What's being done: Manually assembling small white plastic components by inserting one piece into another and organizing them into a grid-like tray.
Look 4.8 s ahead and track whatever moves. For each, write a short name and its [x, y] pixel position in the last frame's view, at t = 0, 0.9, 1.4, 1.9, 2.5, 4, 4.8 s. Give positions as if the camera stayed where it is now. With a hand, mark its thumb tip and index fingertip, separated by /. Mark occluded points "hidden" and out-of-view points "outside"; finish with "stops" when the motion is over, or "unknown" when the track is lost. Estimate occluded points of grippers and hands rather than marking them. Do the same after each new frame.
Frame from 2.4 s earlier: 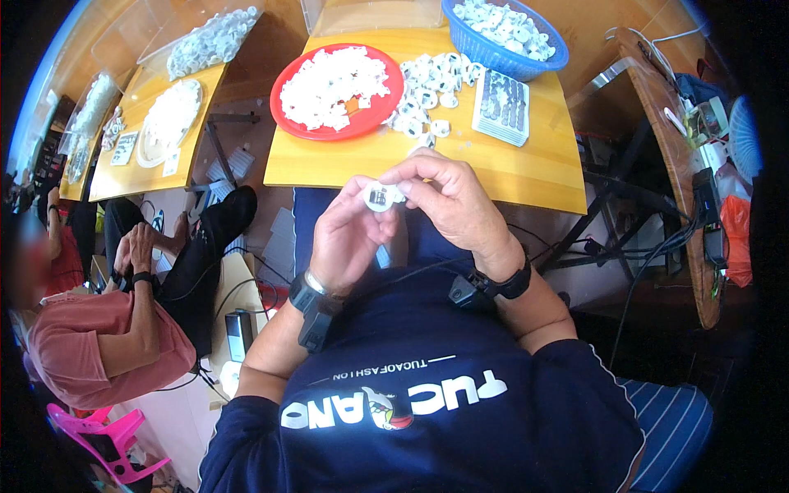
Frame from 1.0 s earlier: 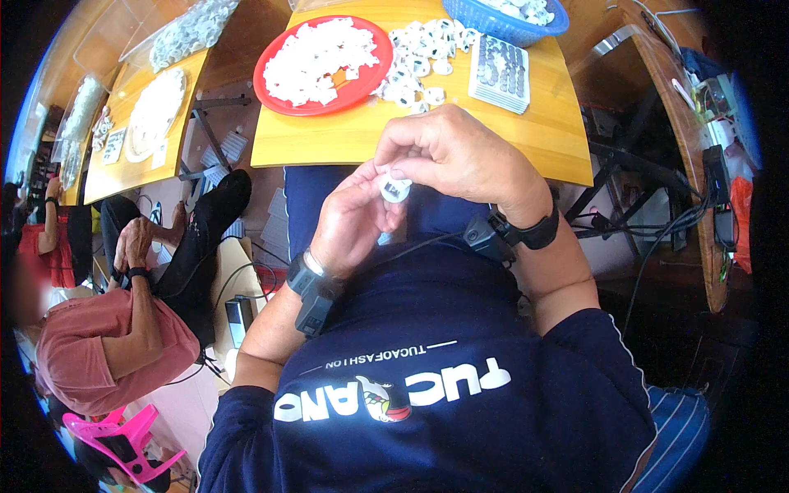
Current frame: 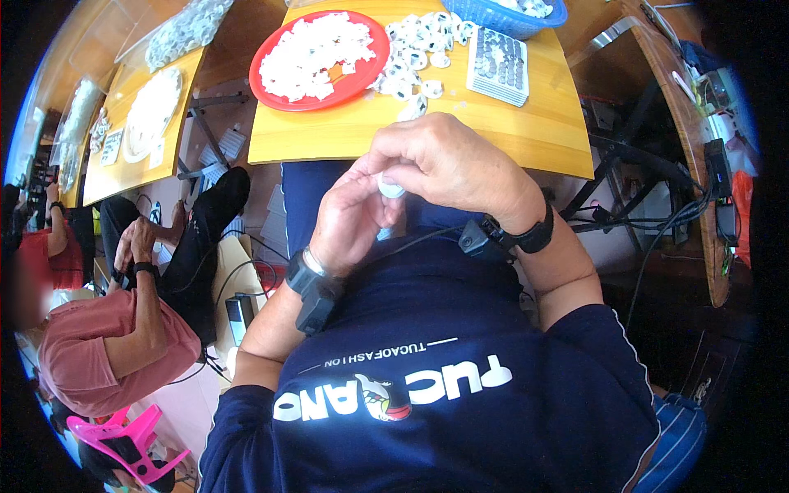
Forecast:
round white plastic housing: [391, 187] [384, 169] [372, 159] [379, 163] [371, 160] [380, 174] [384, 187]
left hand: [378, 168]/[405, 156] [364, 162]/[384, 157] [367, 164]/[373, 149] [375, 173]/[378, 156] [368, 169]/[371, 152] [376, 178]/[378, 173] [371, 190]/[374, 180]
right hand: [385, 175]/[378, 170] [380, 161]/[391, 158] [381, 163]/[387, 160] [387, 167]/[396, 162] [378, 164]/[386, 164] [392, 181]/[395, 173] [393, 195]/[399, 190]

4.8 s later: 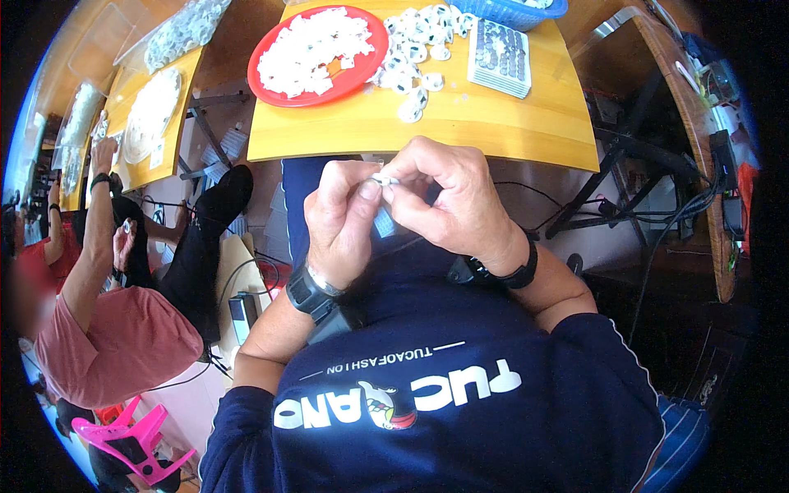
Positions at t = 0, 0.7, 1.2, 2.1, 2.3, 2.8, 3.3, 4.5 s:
round white plastic housing: [383, 180] [371, 157] [382, 160] [375, 163] stops
left hand: [370, 184]/[373, 174] [360, 158]/[365, 156] [369, 164]/[376, 162] [354, 164]/[367, 160] [356, 163]/[370, 157] [353, 162]/[375, 147] [351, 162]/[370, 149] [360, 164]/[371, 162]
right hand: [392, 188]/[399, 182] [375, 165]/[381, 160] [387, 166]/[393, 158] [384, 163]/[378, 163] [386, 160]/[383, 157] [394, 164]/[390, 156] [394, 166]/[391, 160] [379, 167]/[390, 159]

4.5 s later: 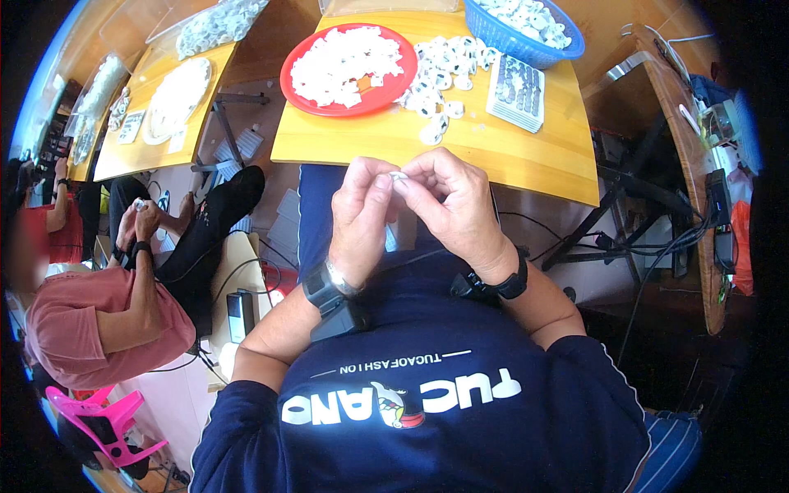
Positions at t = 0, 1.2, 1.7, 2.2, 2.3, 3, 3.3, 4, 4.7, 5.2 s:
round white plastic housing: [397, 176] [403, 183] [405, 190] [393, 182] [396, 186] [534, 11] hidden hidden hidden hidden
round white plastic housing: hidden hidden hidden hidden hidden hidden hidden [461, 74] [420, 157] [411, 172]
left hand: [384, 178]/[394, 177] [393, 194]/[398, 177] [393, 198]/[397, 189] [385, 187]/[388, 162] [386, 184]/[395, 175] [396, 184]/[406, 174] [395, 189]/[405, 181] [391, 174]/[397, 160] [417, 180]/[422, 135] [393, 172]/[426, 161]
right hand: [402, 182]/[413, 176] [409, 191]/[418, 180] [409, 197]/[419, 191] [398, 191]/[401, 176] [398, 196]/[402, 182] [525, 13]/[530, 11] [496, 62]/[499, 58] [457, 73]/[452, 73] [442, 142]/[410, 143] [414, 188]/[415, 140]

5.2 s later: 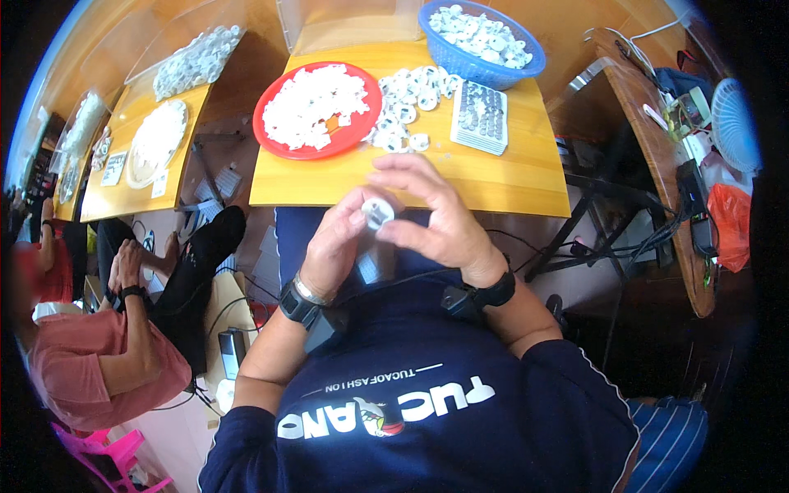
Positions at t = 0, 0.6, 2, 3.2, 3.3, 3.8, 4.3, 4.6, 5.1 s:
round white plastic housing: [377, 213] [377, 209] [362, 218] [380, 220] [380, 221] [388, 227] [375, 220] [374, 218] [367, 219]
left hand: [360, 216]/[391, 200] [358, 212]/[379, 190] [338, 212]/[365, 216] [359, 214]/[380, 214] [363, 214]/[381, 216] [374, 220]/[387, 222] [358, 215]/[374, 214] [357, 213]/[373, 212] [350, 213]/[367, 214]
right hand: [382, 228]/[378, 183] [379, 228]/[375, 195] [435, 160]/[436, 159] [398, 217]/[397, 212] [398, 219]/[399, 216] [399, 225]/[405, 219] [465, 138]/[464, 138] [481, 107]/[480, 102] [470, 101]/[477, 100]

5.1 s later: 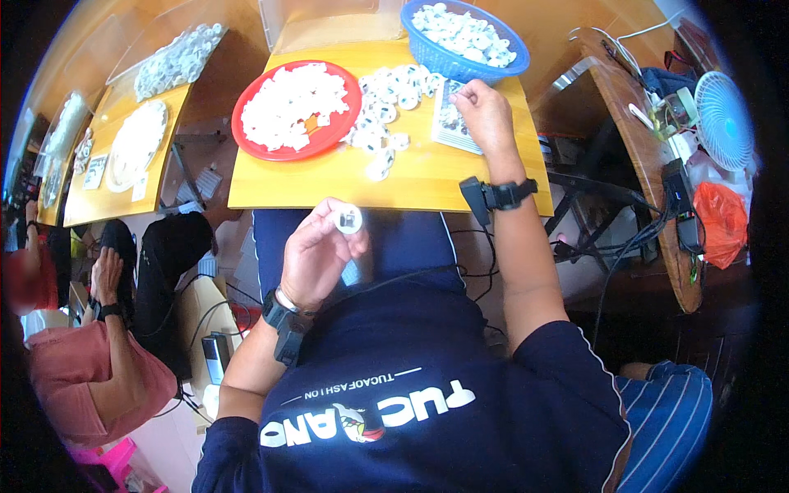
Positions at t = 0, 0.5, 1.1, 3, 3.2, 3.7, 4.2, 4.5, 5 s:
right hand: [453, 99]/[461, 98] [354, 199]/[353, 199] [374, 210]/[375, 204] [361, 218]/[361, 212] [356, 221]/[359, 216] [355, 215]/[352, 213] [355, 214]/[355, 215] [355, 214]/[356, 215] [350, 217]/[349, 216]

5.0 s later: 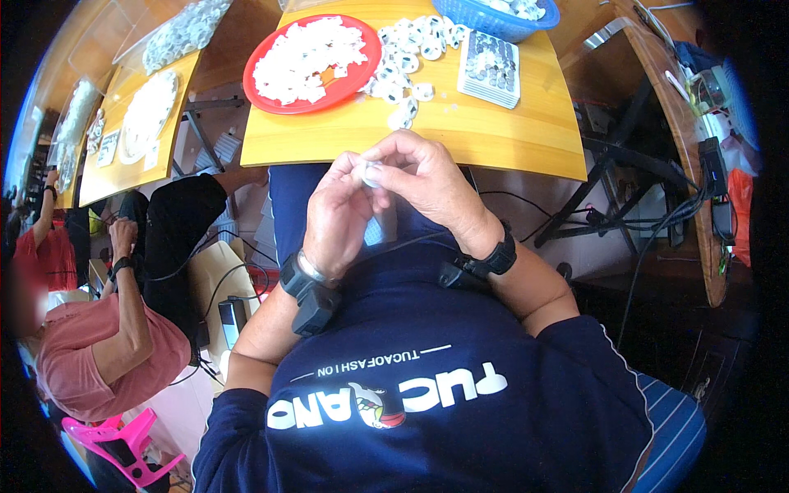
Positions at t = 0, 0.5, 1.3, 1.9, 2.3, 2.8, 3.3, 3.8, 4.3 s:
round white plastic housing: [371, 174] [373, 172] [368, 190] [332, 193] [333, 193] [310, 190] [313, 188] [328, 110] [339, 101]
small white plastic insert: hidden hidden hidden hidden hidden hidden hidden [350, 53] [351, 75]
left hand: [358, 166]/[366, 171] [362, 163]/[373, 165] [352, 173]/[364, 175] [314, 190]/[329, 190] [316, 191]/[328, 191] [294, 187]/[307, 189] [296, 184]/[309, 185] [299, 108]/[322, 105] [314, 94]/[337, 91]
right hand: [369, 169]/[368, 168] [374, 175]/[373, 162] [372, 193]/[362, 178] [430, 110]/[432, 105] [358, 68]/[363, 61] [338, 71]/[347, 60] [348, 66]/[352, 61] [351, 52]/[348, 47] [364, 70]/[357, 65]

